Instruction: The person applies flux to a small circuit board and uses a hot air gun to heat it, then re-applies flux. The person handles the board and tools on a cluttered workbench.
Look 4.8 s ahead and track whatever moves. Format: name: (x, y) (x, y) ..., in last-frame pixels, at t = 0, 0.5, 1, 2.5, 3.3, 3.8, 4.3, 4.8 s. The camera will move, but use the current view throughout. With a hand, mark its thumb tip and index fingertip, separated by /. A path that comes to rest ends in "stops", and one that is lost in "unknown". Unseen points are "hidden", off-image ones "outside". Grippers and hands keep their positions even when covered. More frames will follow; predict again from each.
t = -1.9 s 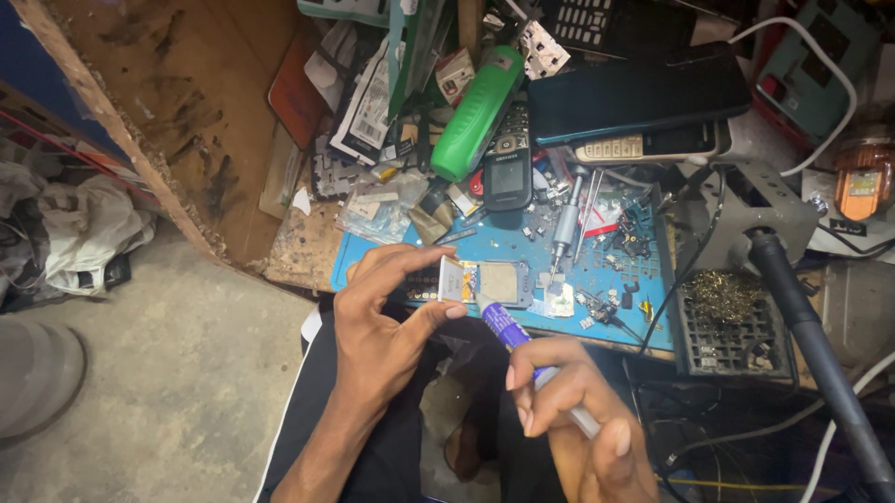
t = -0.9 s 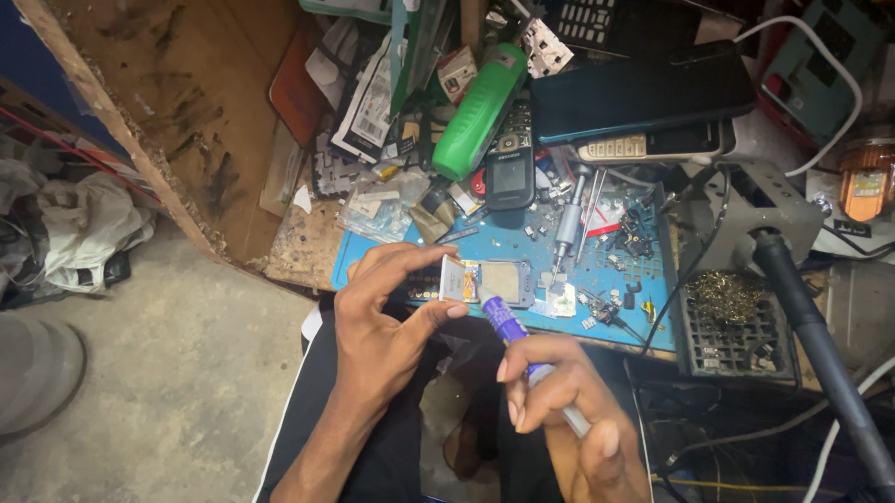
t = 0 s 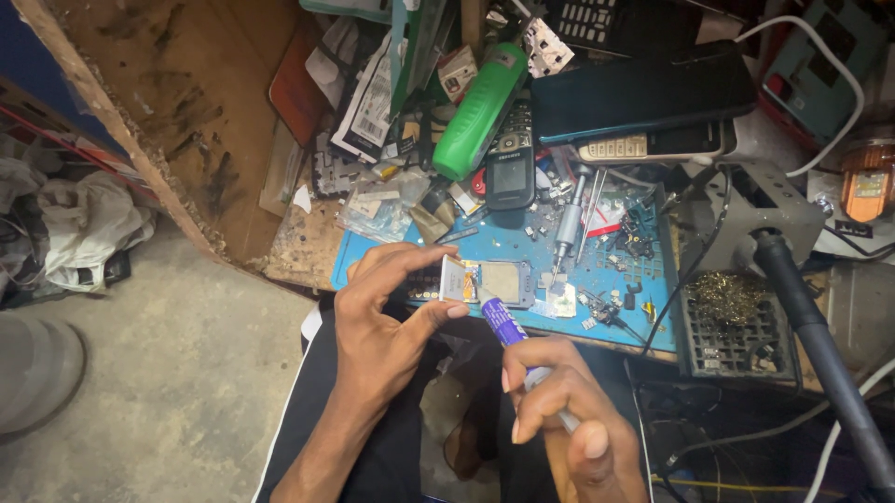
purple-labelled flux syringe: (530, 365) (529, 362) (539, 362) (539, 381) (538, 380) (550, 379) (545, 374) (541, 367)
right hand: (606, 429)/(521, 434) (606, 418)/(521, 428) (634, 421)/(538, 416) (632, 444)/(537, 443) (629, 438)/(542, 452) (658, 428)/(557, 441) (643, 428)/(548, 431) (637, 422)/(544, 423)

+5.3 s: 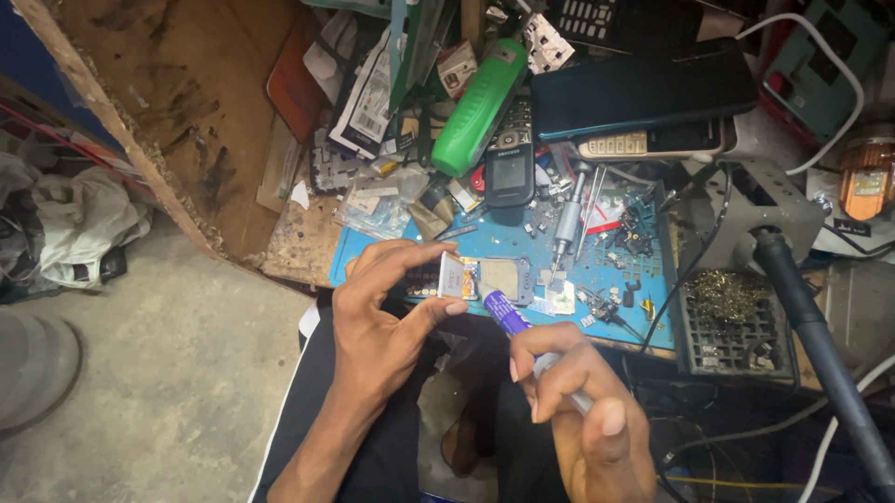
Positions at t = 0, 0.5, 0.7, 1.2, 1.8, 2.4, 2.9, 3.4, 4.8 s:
purple-labelled flux syringe: (537, 354) (536, 359) (538, 372) (557, 360) (597, 180) (577, 121) (555, 96) stops
dark grey soldering iron: (818, 345) (818, 345) (818, 345) (818, 345) (818, 345) (818, 345) (818, 345) (818, 345) (645, 391)
right hand: (623, 409)/(539, 410) (630, 419)/(540, 418) (637, 428)/(545, 432) (639, 441)/(543, 424) (544, 281)/(539, 253) (499, 168)/(539, 129) (540, 213)/(533, 187) (694, 423)/(675, 383) (599, 380)/(609, 342)

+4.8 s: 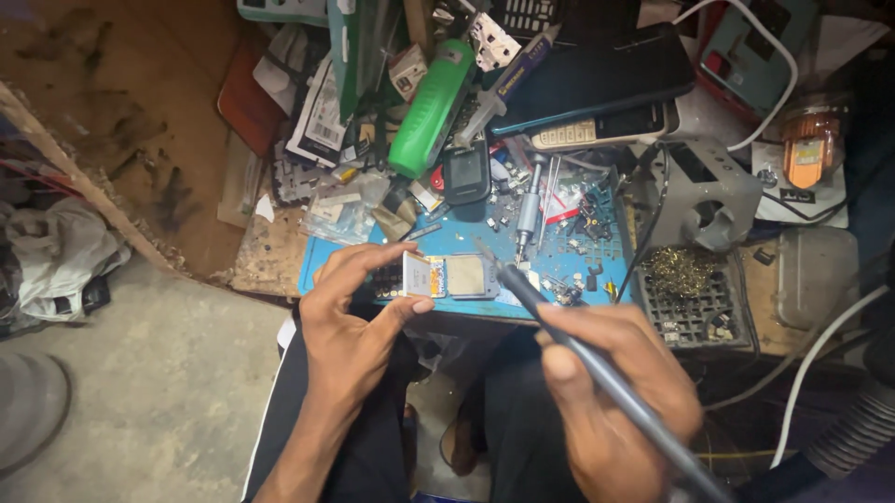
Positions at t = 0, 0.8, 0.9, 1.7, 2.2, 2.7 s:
dark grey soldering iron: (598, 369) (570, 378) (561, 379) (548, 379) stops
right hand: (553, 362)/(562, 324) (519, 346)/(528, 328) (510, 345)/(520, 327) (492, 342)/(507, 323) (493, 342)/(509, 330) (498, 345)/(513, 333)

